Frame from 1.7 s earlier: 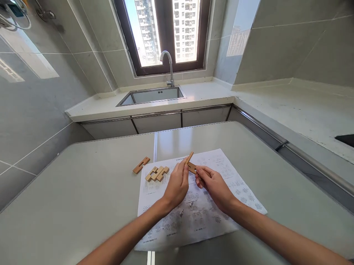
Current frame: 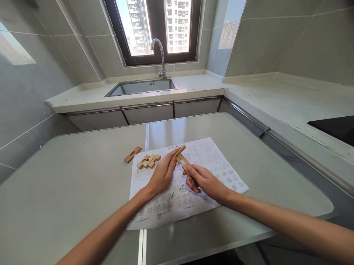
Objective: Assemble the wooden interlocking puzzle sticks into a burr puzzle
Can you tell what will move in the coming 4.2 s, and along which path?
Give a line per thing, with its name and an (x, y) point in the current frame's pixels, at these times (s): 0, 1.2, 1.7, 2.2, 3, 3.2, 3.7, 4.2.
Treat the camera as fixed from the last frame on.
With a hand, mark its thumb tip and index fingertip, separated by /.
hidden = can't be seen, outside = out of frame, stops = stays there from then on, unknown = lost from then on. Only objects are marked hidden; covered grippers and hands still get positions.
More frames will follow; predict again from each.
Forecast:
brown slotted wooden slat: (179, 152) (173, 162) (174, 164) (172, 165) (171, 165) (170, 164) (171, 164) (176, 159)
brown slotted wooden slat: (184, 163) (167, 160) (168, 161) (166, 161) (165, 161) (165, 161) (166, 161) (173, 156)
left hand: (177, 158)/(182, 148) (167, 174)/(170, 164) (170, 175)/(168, 170) (169, 173)/(169, 168) (166, 171)/(167, 168) (165, 171)/(167, 169) (166, 171)/(168, 169) (132, 153)/(129, 151)
right hand: (186, 164)/(184, 175) (172, 162)/(174, 175) (173, 164)/(171, 175) (171, 165)/(170, 176) (170, 166)/(168, 175) (169, 166)/(168, 175) (171, 166)/(169, 176) (178, 160)/(174, 168)

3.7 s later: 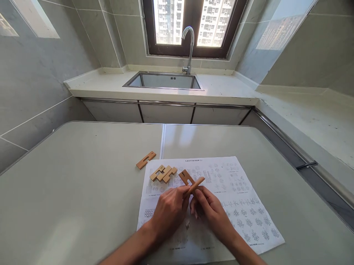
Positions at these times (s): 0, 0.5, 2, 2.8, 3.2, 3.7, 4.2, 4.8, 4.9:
brown slotted wooden slat: (195, 185) (200, 180) (190, 188) (192, 196) (193, 203) (191, 204) (195, 196) (210, 178) (214, 176)
brown slotted wooden slat: (189, 180) (197, 175) (194, 178) (193, 185) (197, 191) (195, 193) (195, 193) (208, 174) (212, 172)
brown slotted wooden slat: (146, 160) (146, 158) (196, 186) (199, 193) (202, 202) (202, 203) (201, 196) (213, 176) (217, 173)
left hand: (188, 194)/(191, 192) (148, 159)/(144, 155) (184, 186)/(187, 188) (187, 190)/(189, 192) (190, 194)/(189, 205) (190, 193)/(189, 204) (188, 189)/(191, 197) (191, 193)/(193, 191) (191, 193)/(193, 192)
right hand: (197, 190)/(191, 199) (205, 183)/(196, 189) (201, 191)/(200, 200) (201, 198)/(198, 210) (202, 211)/(202, 226) (197, 216)/(196, 234) (200, 209)/(197, 226) (213, 180)/(211, 185) (216, 177)/(216, 181)

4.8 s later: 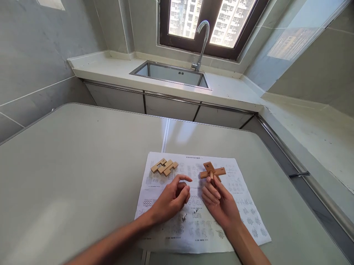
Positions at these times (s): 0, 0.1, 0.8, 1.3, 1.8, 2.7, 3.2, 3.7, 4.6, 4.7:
brown slotted wooden slat: (212, 174) (215, 173) (232, 167) (235, 165) (234, 161) stops
brown slotted wooden slat: (210, 170) (214, 169) (228, 162) (232, 159) stops
brown slotted wooden slat: (215, 173) (218, 171) (232, 165) (234, 162) stops
pale notched wooden stick: (158, 165) (158, 165) (158, 165) (158, 165) (160, 165) (176, 179) (172, 173) (180, 174) (177, 173) (177, 173)
pale notched wooden stick: (165, 166) (165, 166) (165, 166) (165, 166) (165, 166) (180, 179) (178, 187) stops
pale notched wooden stick: (171, 169) (171, 169) (171, 169) (171, 169) (171, 169) (185, 172) (193, 173) (201, 170) (191, 179) (191, 180)
left hand: (192, 186)/(193, 185) (192, 187)/(193, 186) (192, 193)/(196, 195) (180, 180)/(184, 182) (157, 156)/(156, 158) (181, 192)/(180, 170) (178, 188)/(180, 165) (184, 191)/(183, 165) (182, 184)/(178, 161) (183, 185)/(179, 162)
right hand: (213, 177)/(210, 181) (217, 175)/(215, 178) (230, 167)/(235, 170) (235, 163)/(237, 165) (213, 169)/(214, 176) (189, 187)/(187, 174) (191, 181)/(193, 180) (207, 174)/(199, 175) (197, 184)/(195, 174) (196, 184)/(195, 176)

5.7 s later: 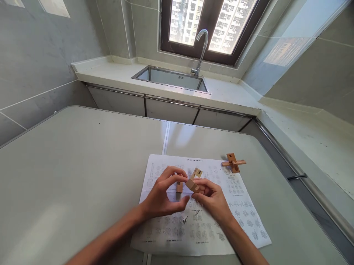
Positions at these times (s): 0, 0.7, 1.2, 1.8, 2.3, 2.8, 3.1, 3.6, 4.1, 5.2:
pale notched wooden stick: (194, 179) (177, 175) (183, 184) (191, 183) (191, 185) (192, 187) (191, 188) (192, 188) (193, 193) (193, 194)
pale notched wooden stick: (198, 187) (200, 172) (193, 183) (192, 184) (190, 184) (189, 185) (189, 185) (189, 185) (191, 189) (189, 188)
left hand: (188, 197)/(190, 186) (177, 171)/(184, 170) (187, 181)/(189, 195) (196, 193)/(196, 197) (198, 198)/(193, 179) (199, 201)/(193, 184) (198, 201)/(193, 184) (197, 201)/(192, 184) (199, 207)/(197, 186) (201, 209)/(197, 187)
right hand: (190, 196)/(192, 185) (201, 178)/(199, 174) (195, 185)/(193, 182) (195, 185)/(197, 183) (195, 184)/(197, 184) (197, 183)/(197, 185) (196, 183)/(197, 187) (197, 183)/(196, 187) (198, 182)/(196, 193) (197, 181)/(190, 186)

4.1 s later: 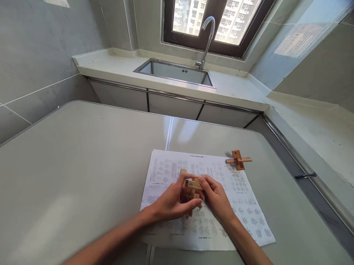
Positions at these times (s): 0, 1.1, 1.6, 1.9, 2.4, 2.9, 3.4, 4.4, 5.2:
pale notched wooden stick: (196, 189) (195, 190) (186, 169) (178, 163) (179, 161) (191, 179) (191, 178) (193, 183) (196, 188)
pale notched wooden stick: (183, 173) (183, 173) (186, 176) (187, 177) (190, 180) (198, 179) (199, 179) (196, 178) (202, 185)
pale notched wooden stick: (194, 185) (192, 184) (187, 172) (178, 166) (179, 164) (190, 172) (189, 172) (188, 176) (191, 181)
left hand: (202, 204)/(199, 183) (204, 205)/(199, 183) (190, 176)/(188, 174) (179, 165)/(180, 169) (182, 166)/(181, 167) (198, 190)/(191, 172) (196, 186)/(193, 176) (200, 195)/(194, 178) (198, 198)/(194, 176)
right hand: (201, 178)/(198, 189) (200, 178)/(193, 182) (191, 185)/(188, 176) (188, 191)/(182, 178) (189, 188)/(192, 173) (197, 187)/(201, 174) (197, 189)/(203, 176) (197, 191)/(200, 178) (206, 181)/(191, 184)

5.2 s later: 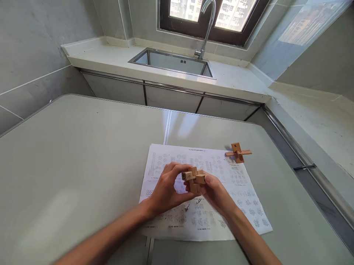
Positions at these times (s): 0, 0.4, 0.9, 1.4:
pale notched wooden stick: (194, 182) (194, 181) (196, 183) (218, 156)
pale notched wooden stick: (200, 179) (200, 176) (200, 183) (218, 158)
pale notched wooden stick: (189, 175) (189, 173) (190, 181) (216, 155)
left hand: (196, 192)/(192, 170) (199, 195)/(192, 169) (200, 201)/(197, 171) (191, 176)/(190, 163)
right hand: (204, 174)/(189, 177) (206, 174)/(190, 172) (201, 176)/(204, 196) (220, 159)/(219, 165)

